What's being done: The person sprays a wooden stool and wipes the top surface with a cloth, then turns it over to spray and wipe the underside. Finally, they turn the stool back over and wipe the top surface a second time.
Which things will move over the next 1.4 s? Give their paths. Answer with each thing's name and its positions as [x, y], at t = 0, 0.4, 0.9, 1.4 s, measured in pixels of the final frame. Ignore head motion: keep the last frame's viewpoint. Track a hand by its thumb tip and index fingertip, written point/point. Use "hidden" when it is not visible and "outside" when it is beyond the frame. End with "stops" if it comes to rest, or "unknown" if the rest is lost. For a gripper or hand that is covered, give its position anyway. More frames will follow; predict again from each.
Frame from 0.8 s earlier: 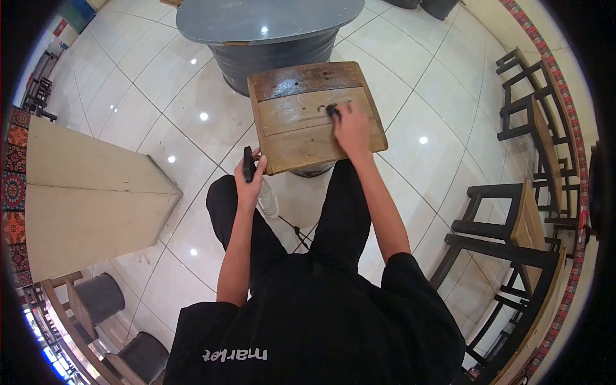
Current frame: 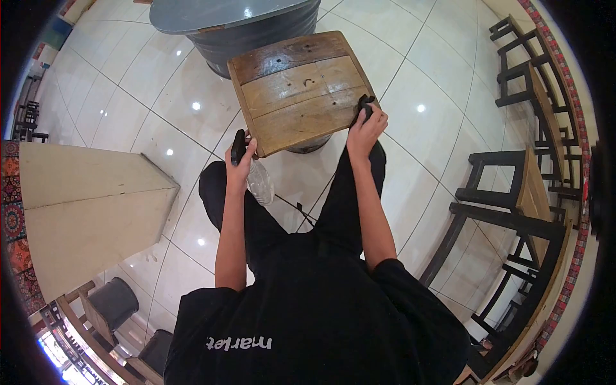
black cloth: [364, 108] [277, 132] [332, 111] [371, 129]
left hand: [255, 140]/[250, 133] [257, 139]/[254, 132] [261, 138]/[257, 132] [244, 131]/[239, 125]
right hand: [357, 113]/[364, 106] [282, 145]/[286, 134] [330, 119]/[341, 114] [382, 113]/[384, 112]

